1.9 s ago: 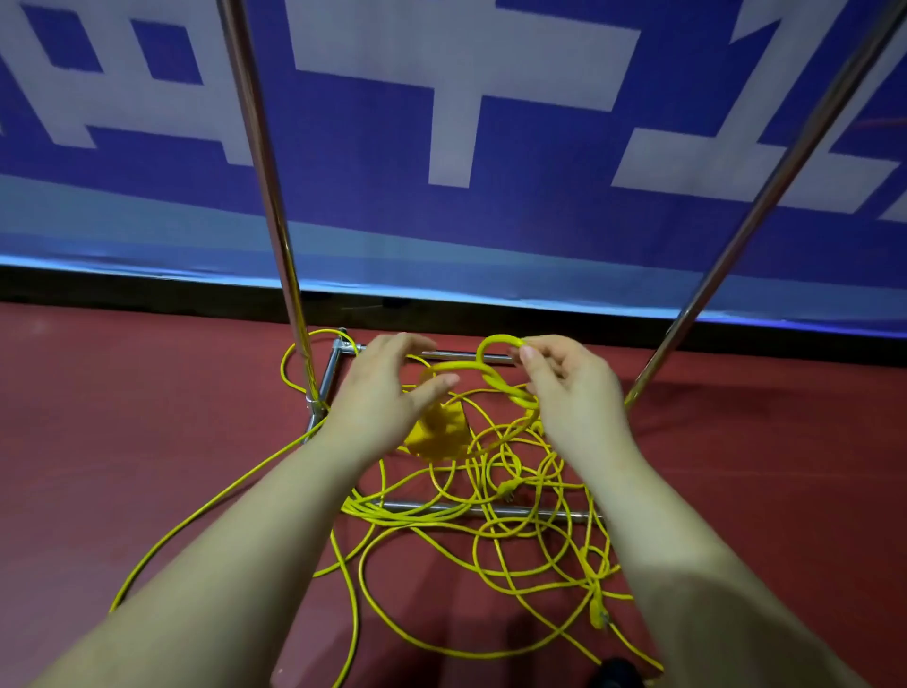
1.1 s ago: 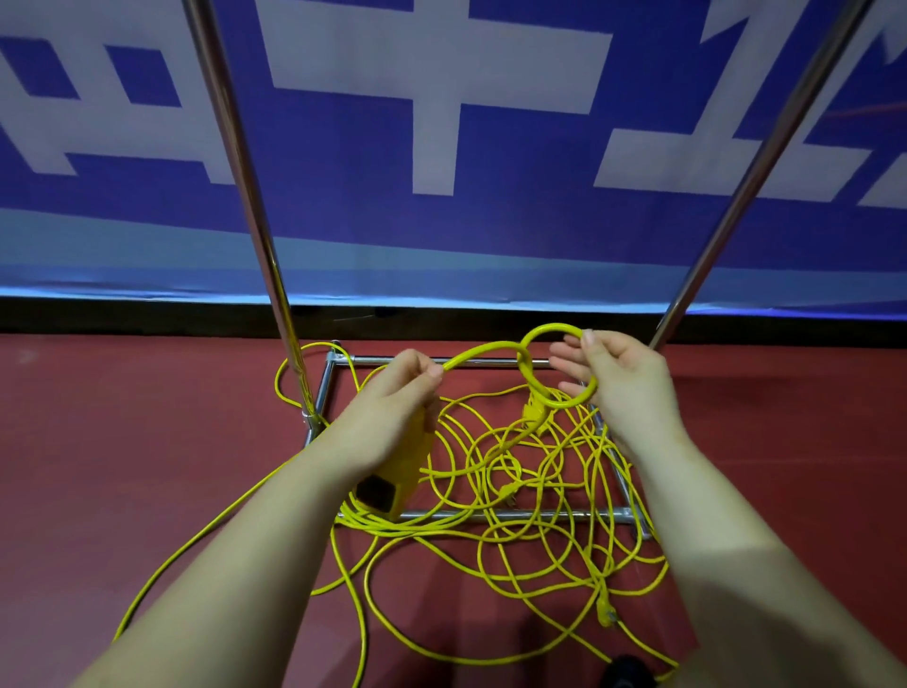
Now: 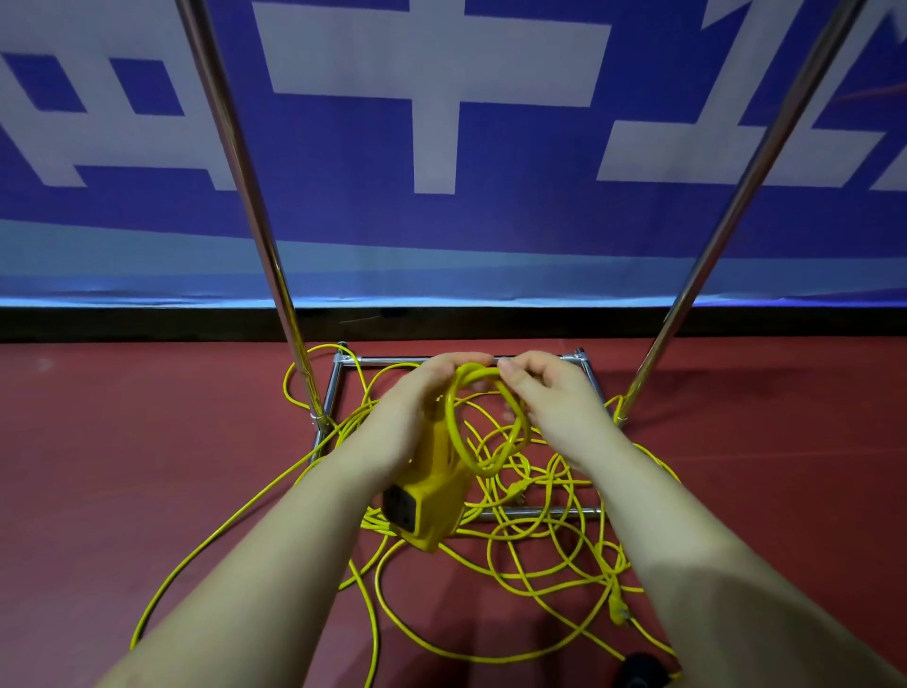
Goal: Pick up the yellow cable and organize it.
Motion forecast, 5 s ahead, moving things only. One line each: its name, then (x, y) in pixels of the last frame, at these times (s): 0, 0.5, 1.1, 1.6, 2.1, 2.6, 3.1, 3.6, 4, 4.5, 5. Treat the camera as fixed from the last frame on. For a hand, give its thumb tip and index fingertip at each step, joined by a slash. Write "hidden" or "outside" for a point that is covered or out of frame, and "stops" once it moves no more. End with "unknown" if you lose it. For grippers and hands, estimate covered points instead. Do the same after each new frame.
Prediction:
yellow extension cable with socket head: (432, 489) (446, 409) (474, 433) (470, 421) (479, 377) (492, 359) (491, 366) (488, 373) (499, 353) (415, 343) (429, 351)
left hand: (480, 374)/(500, 375) (407, 341)/(420, 343) (438, 372)/(480, 417) (436, 362)/(472, 401) (406, 352)/(435, 367) (451, 348)/(448, 344) (466, 369)/(435, 332) (421, 354)/(441, 388) (436, 339)/(444, 357) (376, 321)/(389, 353) (394, 353)/(408, 372)
right hand: (494, 360)/(491, 382) (532, 330)/(525, 354) (552, 325)/(545, 346) (488, 402)/(483, 386) (531, 347)/(524, 342) (560, 335)/(551, 330) (565, 337)/(554, 332) (572, 335)/(544, 330) (589, 332)/(574, 331) (502, 386)/(492, 394) (515, 364)/(497, 368)

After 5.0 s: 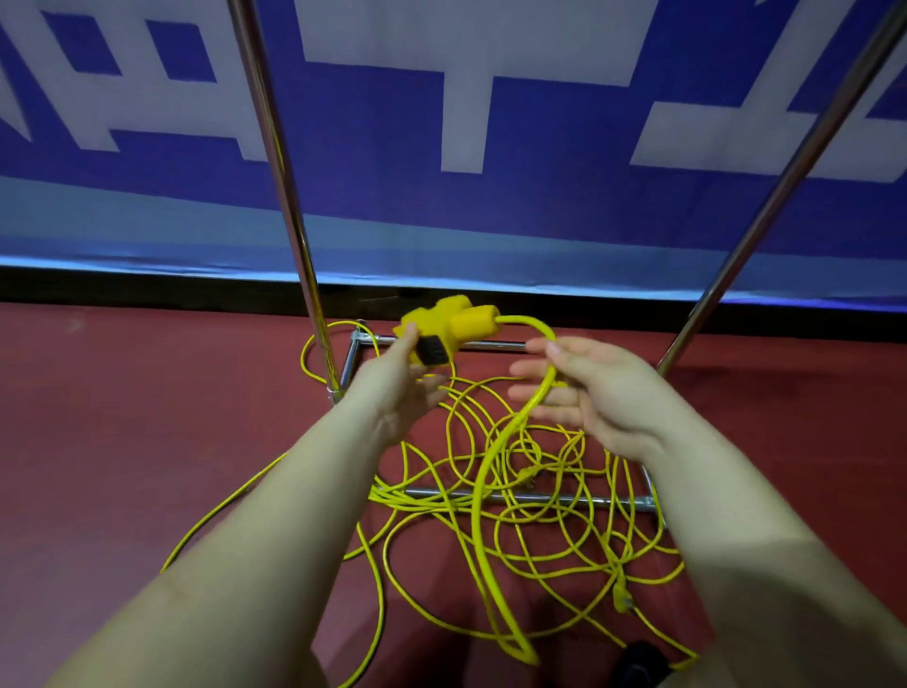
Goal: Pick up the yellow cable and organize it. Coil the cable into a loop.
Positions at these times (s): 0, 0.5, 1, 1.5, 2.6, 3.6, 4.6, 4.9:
yellow extension cable with socket head: (451, 326) (510, 465) (475, 498) (478, 460) (467, 454) (465, 454) (468, 451) (476, 458)
left hand: (416, 327)/(428, 348) (518, 447)/(519, 454) (467, 387)/(474, 390) (478, 353)/(507, 364) (458, 339)/(474, 344) (455, 341)/(477, 331) (464, 343)/(486, 362) (511, 395)/(513, 438)
right hand: (539, 343)/(520, 346) (600, 350)/(603, 346) (476, 459)/(469, 473) (507, 347)/(492, 342) (482, 371)/(471, 380) (481, 368)/(470, 366) (496, 341)/(479, 345) (595, 298)/(579, 305)

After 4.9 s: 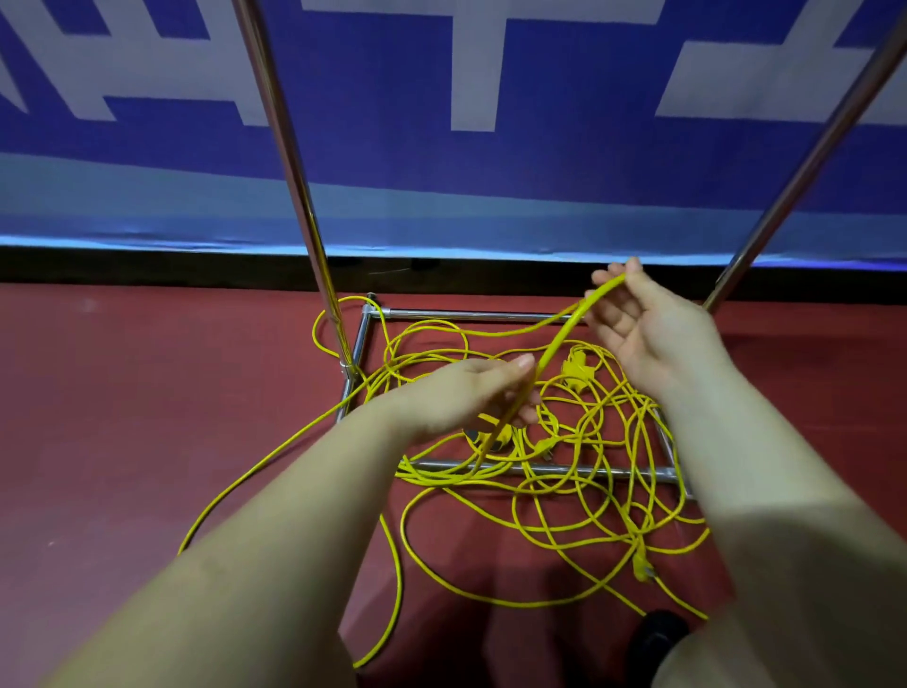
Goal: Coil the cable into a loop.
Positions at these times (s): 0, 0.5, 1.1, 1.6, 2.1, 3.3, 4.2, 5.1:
left hand: (532, 363)/(536, 407) (470, 296)/(487, 299) (509, 353)/(508, 381) (485, 290)/(513, 304) (498, 325)/(508, 350) (474, 291)/(492, 290) (455, 302)/(471, 301) (462, 291)/(482, 297)
right hand: (625, 256)/(607, 263) (500, 384)/(503, 369) (610, 259)/(588, 266) (520, 346)/(509, 351) (551, 308)/(539, 301) (493, 383)/(491, 389) (488, 373)/(481, 376) (476, 399)/(479, 400)

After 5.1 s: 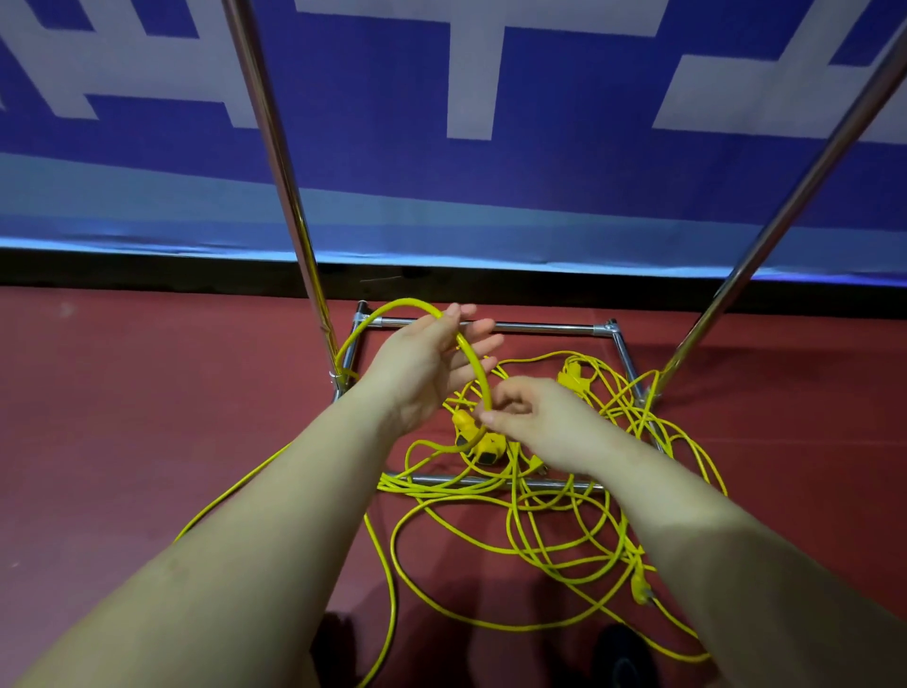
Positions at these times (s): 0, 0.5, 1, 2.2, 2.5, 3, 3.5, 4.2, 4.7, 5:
yellow extension cable with socket head: (482, 440) (487, 448) (491, 443) (509, 454) (503, 455) (483, 448) (512, 456) (489, 451) (510, 459) (500, 456)
left hand: (460, 303)/(482, 310) (506, 381)/(518, 395) (472, 318)/(495, 315) (535, 416)/(539, 428) (519, 373)/(520, 401) (457, 294)/(478, 312) (545, 411)/(558, 434) (473, 322)/(479, 324) (560, 416)/(561, 440) (519, 376)/(537, 387)
right hand: (474, 417)/(478, 419) (564, 299)/(539, 306) (502, 370)/(500, 369) (572, 319)/(562, 326) (609, 292)/(582, 297) (494, 409)/(493, 400) (646, 286)/(641, 286) (500, 435)/(493, 428) (628, 305)/(618, 302) (611, 312)/(587, 313)

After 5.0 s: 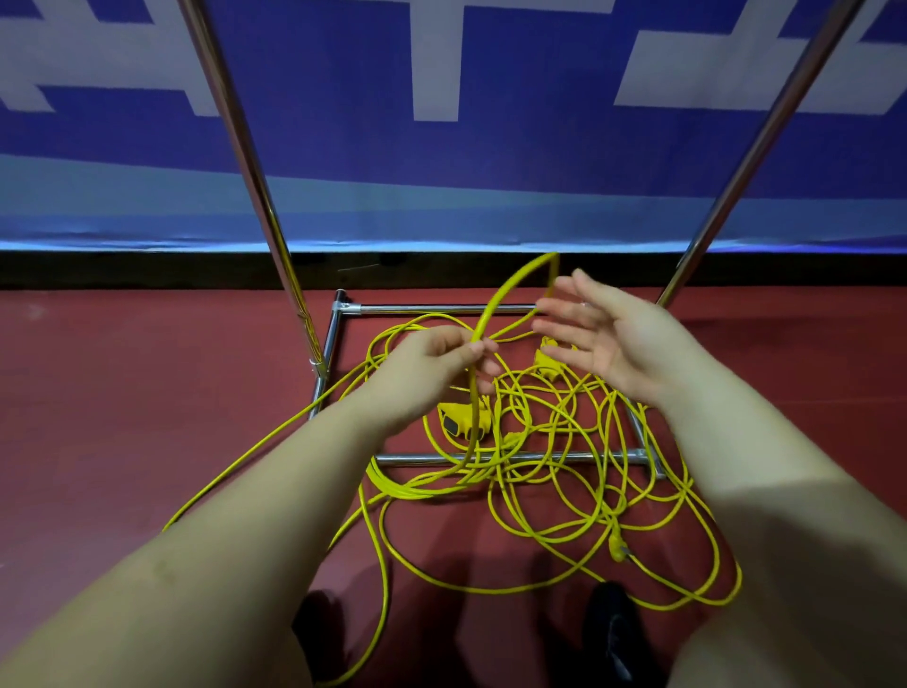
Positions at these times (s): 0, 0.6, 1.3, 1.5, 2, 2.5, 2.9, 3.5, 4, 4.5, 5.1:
left hand: (483, 342)/(500, 352) (440, 287)/(457, 284) (480, 347)/(498, 351) (448, 304)/(463, 299) (503, 383)/(515, 377) (458, 294)/(475, 283) (483, 368)/(490, 380) (507, 354)/(525, 365) (471, 324)/(475, 332) (481, 353)/(489, 386) (427, 291)/(440, 310)
right hand: (566, 277)/(545, 280) (484, 363)/(487, 345) (549, 276)/(535, 278) (466, 407)/(458, 386) (579, 276)/(570, 263) (482, 368)/(469, 367) (573, 271)/(561, 261) (533, 313)/(518, 306) (507, 317)/(504, 302) (521, 283)/(512, 281) (463, 422)/(451, 394)

